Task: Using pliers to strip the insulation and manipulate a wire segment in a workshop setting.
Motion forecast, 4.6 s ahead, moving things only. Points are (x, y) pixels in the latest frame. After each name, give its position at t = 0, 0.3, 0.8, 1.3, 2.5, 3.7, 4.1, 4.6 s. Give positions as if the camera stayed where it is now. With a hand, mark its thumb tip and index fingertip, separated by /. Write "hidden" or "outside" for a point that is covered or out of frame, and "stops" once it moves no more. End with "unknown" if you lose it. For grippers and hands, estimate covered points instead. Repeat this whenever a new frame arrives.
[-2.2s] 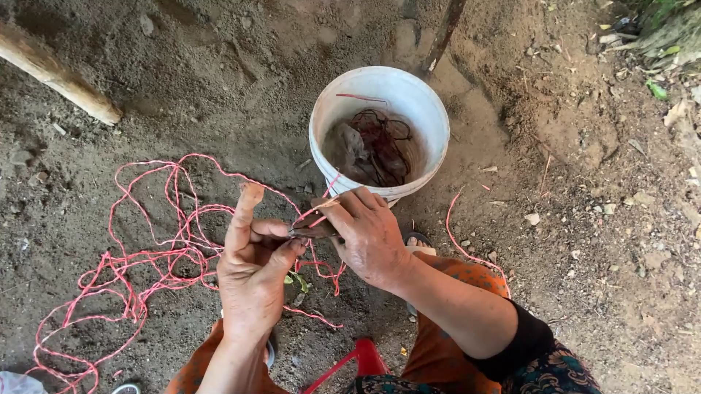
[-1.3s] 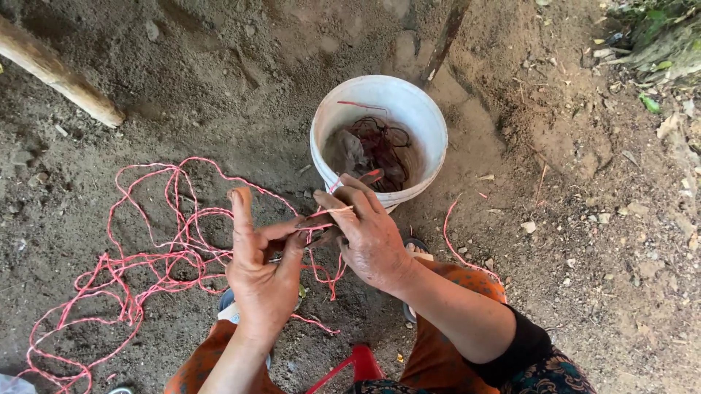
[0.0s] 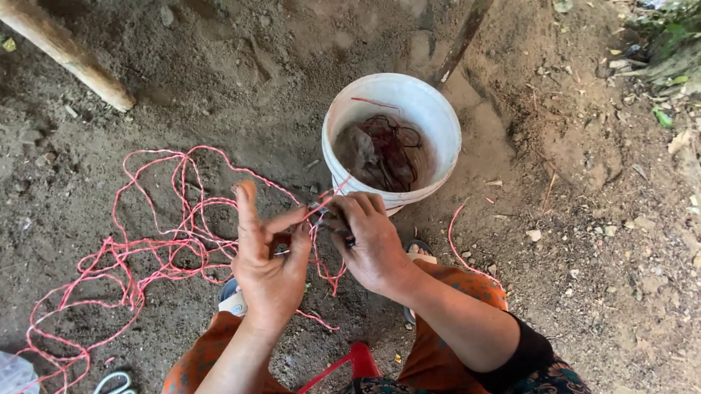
long red and white twisted wire: (184, 239) (199, 232) (197, 234) (194, 237) (188, 239) (187, 239) (172, 242) (188, 235)
left hand: (300, 230)/(236, 188) (315, 237)/(249, 199) (312, 241)/(251, 199) (304, 237)/(248, 201) (300, 252)/(253, 189) (306, 249)/(282, 188) (276, 229)/(206, 181) (309, 241)/(239, 189)
right hand: (333, 233)/(330, 202) (334, 217)/(334, 195) (332, 225)/(332, 209) (327, 229)/(324, 201) (335, 231)/(332, 198) (341, 225)/(335, 205) (343, 242)/(344, 210) (337, 234)/(339, 202)

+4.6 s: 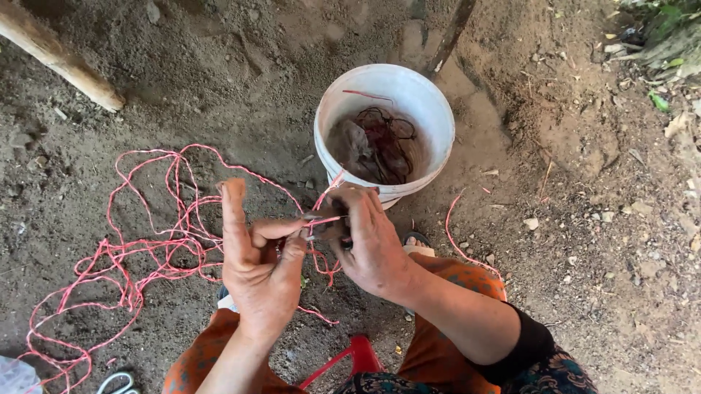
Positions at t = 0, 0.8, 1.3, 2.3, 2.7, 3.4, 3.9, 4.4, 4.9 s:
pliers with red and black handles: (334, 225) (328, 222) (328, 221) (330, 219) (326, 225) (328, 224) (325, 228) (326, 227) (386, 190)
left hand: (303, 237)/(229, 187) (302, 238)/(234, 197) (298, 236)/(253, 189) (301, 234)/(295, 183) (301, 233)/(270, 177) (303, 239)/(268, 181) (299, 242)/(266, 182) (313, 246)/(271, 182) (272, 229)/(211, 178)
right hand: (331, 229)/(332, 196) (312, 223)/(320, 197) (320, 213)/(327, 206) (332, 220)/(320, 190) (321, 228)/(308, 198) (331, 220)/(316, 200) (337, 229)/(319, 203) (332, 224)/(317, 195) (385, 179)/(391, 154)

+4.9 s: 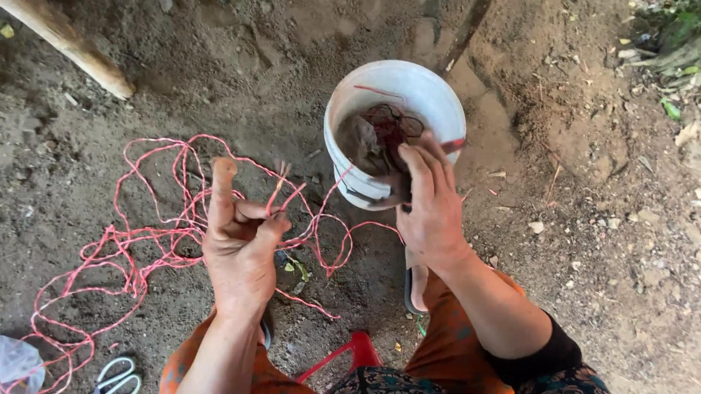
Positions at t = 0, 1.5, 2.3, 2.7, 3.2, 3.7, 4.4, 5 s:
pliers with red and black handles: (399, 186) (361, 253) (342, 235) (330, 234) (331, 227) (325, 227) (337, 225) (332, 229)
long red and white twisted wire: (182, 227) (181, 237) (173, 232) (171, 230) (189, 228) (204, 225) stops
left hand: (284, 220)/(225, 167) (301, 246)/(278, 171) (292, 216)/(260, 169) (300, 223)/(245, 175) (291, 231)/(258, 175) (298, 228)/(283, 172) (312, 237)/(295, 186) (316, 233)/(308, 182)
right hand: (398, 175)/(405, 149) (349, 274)/(348, 265) (331, 256)/(324, 242) (322, 245)/(315, 228) (330, 233)/(324, 208) (348, 224)/(326, 192) (353, 228)/(330, 184) (355, 221)/(330, 195)

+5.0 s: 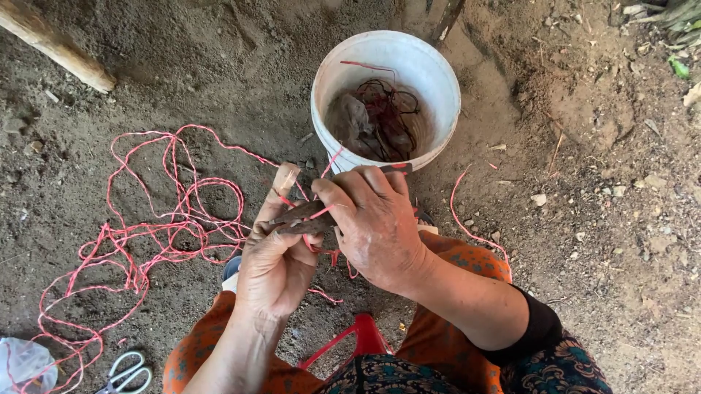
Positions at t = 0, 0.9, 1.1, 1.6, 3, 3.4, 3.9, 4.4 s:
pliers with red and black handles: (318, 216) (320, 213) (336, 213) (351, 212) (325, 221) (323, 223) (323, 223) (340, 209)
long red and white twisted wire: (175, 220) (177, 223) (177, 222) (164, 226) (173, 229) (172, 232) (173, 233) (162, 232)
left hand: (298, 222)/(289, 167) (304, 220)/(275, 164) (281, 217)/(234, 165) (287, 218)/(239, 159) (298, 234)/(259, 171) (295, 239)/(258, 165) (300, 238)/(256, 171) (280, 220)/(233, 170)
right hand: (343, 206)/(311, 180) (323, 218)/(312, 194) (339, 231)/(328, 202) (349, 228)/(339, 205) (341, 220)/(307, 179) (339, 219)/(312, 185) (343, 223)/(316, 201) (340, 224)/(327, 193)

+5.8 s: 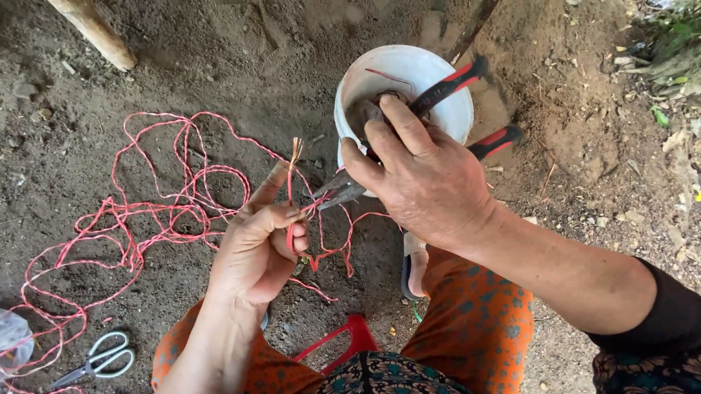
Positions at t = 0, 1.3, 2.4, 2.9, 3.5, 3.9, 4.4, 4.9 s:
pliers with red and black handles: (400, 148) (394, 158) (407, 235) (387, 265) (361, 190) (360, 188) (356, 194) (352, 198)
long red and white twisted wire: (181, 206) (174, 209) (196, 208) (185, 203) (208, 180) (218, 175) (222, 176) (229, 174)
left hand: (298, 214)/(291, 165) (297, 218)/(283, 160) (342, 264)/(327, 174) (334, 243)/(321, 173) (322, 208)/(287, 154) (335, 208)/(322, 151) (334, 211)/(319, 153) (336, 205)/(318, 152)
right hand: (367, 157)/(348, 144) (372, 161)/(348, 141) (420, 265)/(429, 254) (382, 275)/(357, 281) (355, 196)/(359, 168) (370, 194)/(361, 149) (365, 187)/(350, 157) (360, 193)/(353, 169)

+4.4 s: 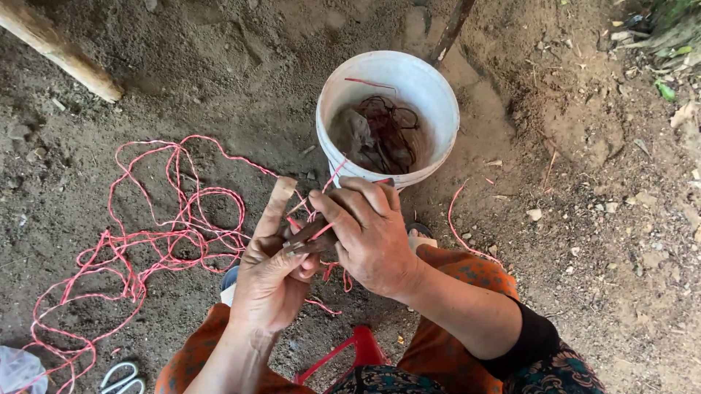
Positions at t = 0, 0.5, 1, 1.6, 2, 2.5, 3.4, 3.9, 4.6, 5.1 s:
pliers with red and black handles: (325, 229) (324, 231) (324, 230) (354, 211) (361, 214) (330, 204) (356, 290) (354, 233) (323, 217) (324, 223)
long red and white twisted wire: (179, 229) (185, 226) (182, 229) (163, 233) (167, 225) (164, 225) (155, 238) (154, 243) (167, 235) (177, 231)
left hand: (300, 253)/(286, 186) (300, 247)/(286, 185) (304, 244)/(291, 191) (251, 219)/(231, 175) (278, 228)/(257, 183) (284, 231)/(259, 181) (259, 204)/(252, 174) (237, 211)/(232, 193) (278, 233)/(270, 170) (292, 236)/(275, 172)
right hand: (336, 219)/(314, 192) (334, 223)/(321, 202) (341, 227)/(324, 207) (340, 222)/(331, 212) (314, 227)/(324, 213) (302, 230)/(301, 217) (345, 277)/(336, 277) (341, 252)/(332, 220) (324, 221)/(311, 189) (321, 230)/(309, 195)

